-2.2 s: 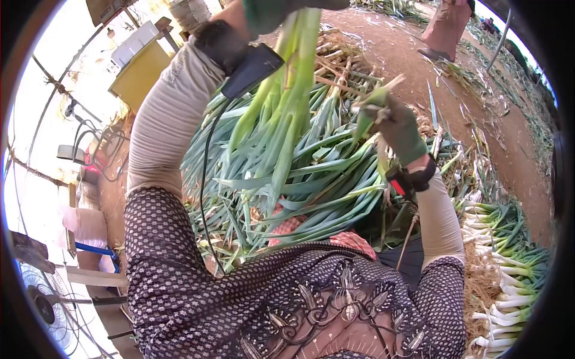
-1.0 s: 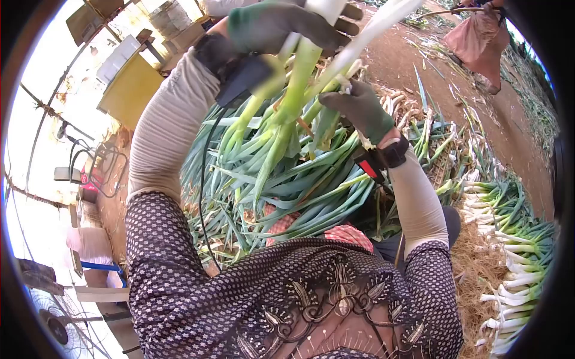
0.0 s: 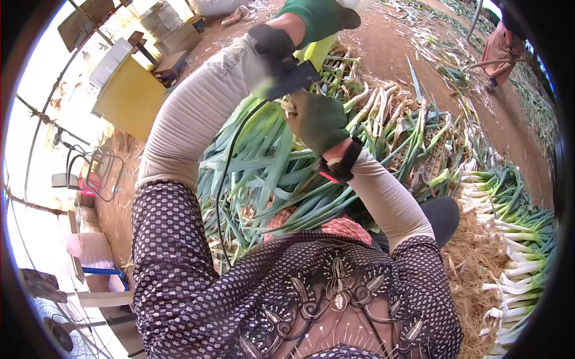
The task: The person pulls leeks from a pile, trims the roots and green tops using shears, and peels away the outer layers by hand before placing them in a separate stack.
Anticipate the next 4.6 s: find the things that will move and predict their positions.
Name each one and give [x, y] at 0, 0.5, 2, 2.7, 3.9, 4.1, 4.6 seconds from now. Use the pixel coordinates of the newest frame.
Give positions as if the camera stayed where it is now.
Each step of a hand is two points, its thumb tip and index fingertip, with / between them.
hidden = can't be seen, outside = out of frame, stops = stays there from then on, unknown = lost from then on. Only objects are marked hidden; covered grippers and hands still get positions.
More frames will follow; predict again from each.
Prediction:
bunch of peeled leeks: [314, 56] [309, 55] [190, 45] [343, 151] hidden hidden hidden
handful of leek peelings: [293, 112] [266, 153] [380, 69] hidden hidden hidden hidden
left hand: [356, 19]/[344, 4] [351, 12]/[329, 7] outside [366, 153]/[379, 142] [369, 108]/[379, 95] [350, 149]/[356, 141] [371, 156]/[368, 148]
right hand: [286, 108]/[291, 104] [268, 157]/[261, 151] outside [365, 123]/[371, 123] unknown

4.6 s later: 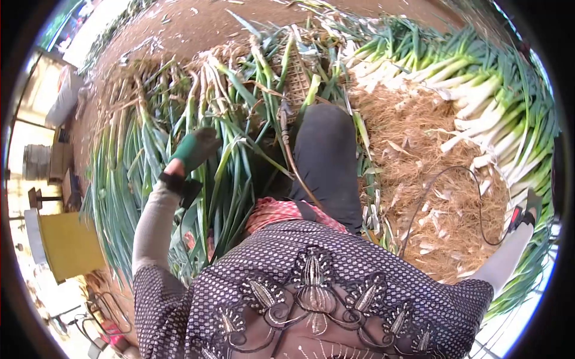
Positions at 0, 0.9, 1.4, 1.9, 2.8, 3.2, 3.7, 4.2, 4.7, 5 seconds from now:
metal trimming tool with hose: [285, 121] [285, 121] [277, 96] [268, 128] [268, 105] [258, 129] [266, 138] [272, 138] [258, 90] [265, 134]
leek with ragged white sheath: [241, 90] [225, 74] [220, 70] [234, 88] [235, 77] stops
leek with folded leaf: hidden hidden hidden hidden [225, 96] [238, 111] [253, 119] [254, 119] [253, 116] [240, 119]
left hand: [220, 143]/[215, 137] [265, 84]/[255, 86] [258, 96]/[258, 97] [268, 139]/[265, 134] [246, 113]/[232, 99] [251, 132]/[251, 128] [258, 148]/[263, 139] [264, 138]/[268, 134] [264, 142]/[264, 134] [249, 145]/[254, 137]
right hand: [532, 183]/[536, 185] [289, 126]/[298, 104] [274, 115]/[290, 94] [269, 146]/[277, 135] [267, 125]/[279, 110] [257, 141]/[261, 142] [267, 157]/[272, 153] [270, 155]/[282, 147] [256, 102]/[269, 101] [265, 155]/[273, 147]

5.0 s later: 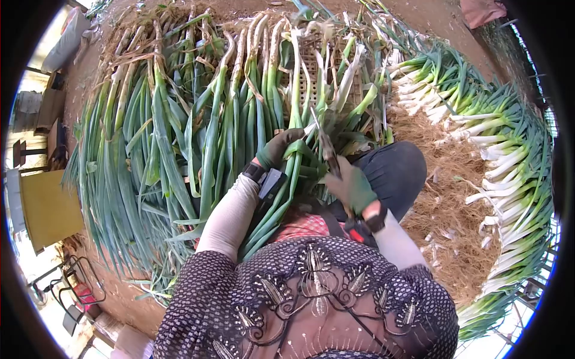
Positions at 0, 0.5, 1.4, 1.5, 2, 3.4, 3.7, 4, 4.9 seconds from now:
metal trimming tool with hose: [327, 146] [320, 132] [293, 124] [293, 128] [290, 105] hidden [327, 92] [339, 111] [313, 145]
leek with folded leaf: [296, 117] [287, 119] [260, 121] [262, 123] [268, 130] [265, 121] [290, 116] hidden hidden
slender leek: hidden hidden hidden hidden hidden hidden [268, 87] [273, 93] [291, 115]
left hand: [301, 150]/[308, 142] [290, 141]/[295, 137] [265, 141]/[274, 144] [268, 141]/[277, 145] [274, 149]/[281, 145] [273, 157]/[280, 143] [305, 139]/[300, 137] [299, 121]/[289, 111] [307, 146]/[286, 135]
right hand: [328, 174]/[332, 163] [322, 153]/[326, 144] [301, 149]/[308, 139] [302, 154]/[310, 146] [291, 124]/[301, 116] outside [334, 114]/[341, 113] [335, 130]/[342, 131] [318, 169]/[329, 153]

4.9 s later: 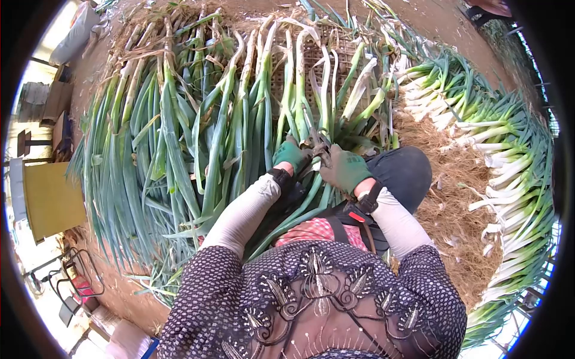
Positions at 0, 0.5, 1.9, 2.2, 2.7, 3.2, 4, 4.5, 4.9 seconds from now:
metal trimming tool with hose: [320, 146] [313, 133] [307, 148] [312, 133] [310, 131] [304, 73] [312, 147] [303, 109] [295, 61]
slender leek: [299, 117] [297, 113] [298, 110] [293, 114] [293, 115] [297, 115] [306, 102] hidden hidden
long leek: [264, 81] [264, 81] [264, 81] [264, 81] [264, 81] [264, 81] [288, 99] [289, 93] [298, 103]
left hand: [314, 148]/[293, 136] [310, 149]/[293, 139] [297, 138]/[280, 135] [302, 137]/[288, 130] [302, 136]/[287, 134] [305, 138]/[290, 137] [296, 131]/[290, 128] [304, 137]/[300, 131] [308, 143]/[301, 136]
right hand: [325, 170]/[336, 155] [314, 155]/[328, 144] [316, 172]/[327, 163] [316, 156]/[327, 146] [313, 154]/[325, 145] [307, 88]/[319, 92] [317, 169]/[329, 158] [307, 129]/[319, 120] [296, 76]/[307, 74]

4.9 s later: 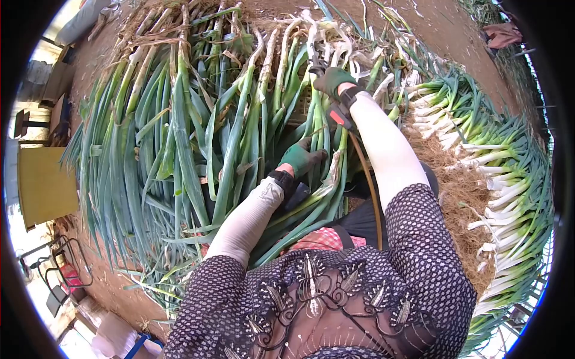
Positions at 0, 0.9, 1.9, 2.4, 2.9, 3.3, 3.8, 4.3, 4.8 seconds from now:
metal trimming tool with hose: [318, 68] [332, 138] [319, 82] [323, 98] [330, 115] [342, 114] [336, 145] [317, 163] [321, 101]
thin leek: [279, 81] [273, 95] [314, 111] [311, 114] [320, 125] [314, 117] hidden hidden hidden
leek with brownish skin: [262, 92] [262, 92] [262, 92] [262, 92] [262, 92] [262, 92] [288, 104] [292, 115] [300, 121]
left hand: [324, 154]/[316, 146] [281, 135]/[261, 122] [320, 153]/[313, 144] [318, 148]/[316, 150] [338, 168]/[329, 167] [303, 130]/[295, 120] [285, 122]/[278, 123] [296, 131]/[290, 140] [306, 145]/[296, 139]
right hand: [318, 84]/[328, 83] [338, 161]/[347, 151] [320, 99]/[330, 95] [329, 118]/[336, 115] [337, 137]/[346, 127] [346, 134]/[353, 128] [335, 168]/[345, 161] [323, 188]/[334, 178] [320, 120]/[331, 118]

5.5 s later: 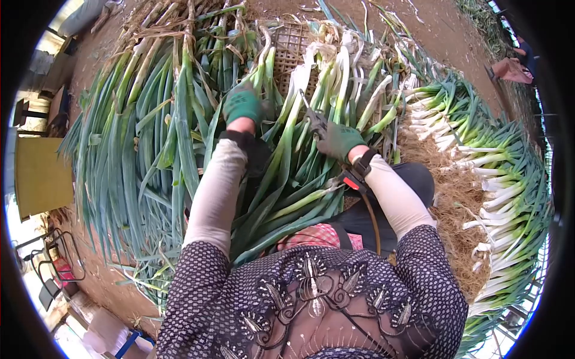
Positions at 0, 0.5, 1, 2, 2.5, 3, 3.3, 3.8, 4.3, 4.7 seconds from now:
metal trimming tool with hose: [317, 123] [324, 141] [321, 84] [371, 112] [370, 122] stops
leek with curved root end: [259, 79] [298, 112] [301, 113] [303, 98] [315, 83] [285, 65] [281, 88] [297, 64] [280, 72] [293, 71]
peeled leek: hidden hidden hidden [322, 105] [329, 94] [353, 93] [313, 96] [292, 72] [289, 85] [289, 70]
small bunch of white leeks: hidden hidden hidden hidden hidden [355, 87] [355, 87] [355, 87] [327, 91] [344, 88]
left hand: [264, 98]/[250, 88] [296, 148]/[304, 136] [305, 141]/[301, 145] [299, 120]/[287, 108] [310, 106]/[306, 107] [281, 84]/[276, 82] [275, 109]/[262, 102] [292, 83]/[288, 83] [277, 93]/[277, 96] [288, 93]/[285, 88]
right hand: [322, 144]/[333, 135] [328, 167]/[335, 158] [321, 100]/[331, 105] [339, 111]/[348, 108] [314, 110]/[323, 109] [337, 101]/[335, 107] [308, 111]/[315, 111] [294, 113]/[286, 113] [306, 113]/[314, 108] [327, 100]/[324, 103]

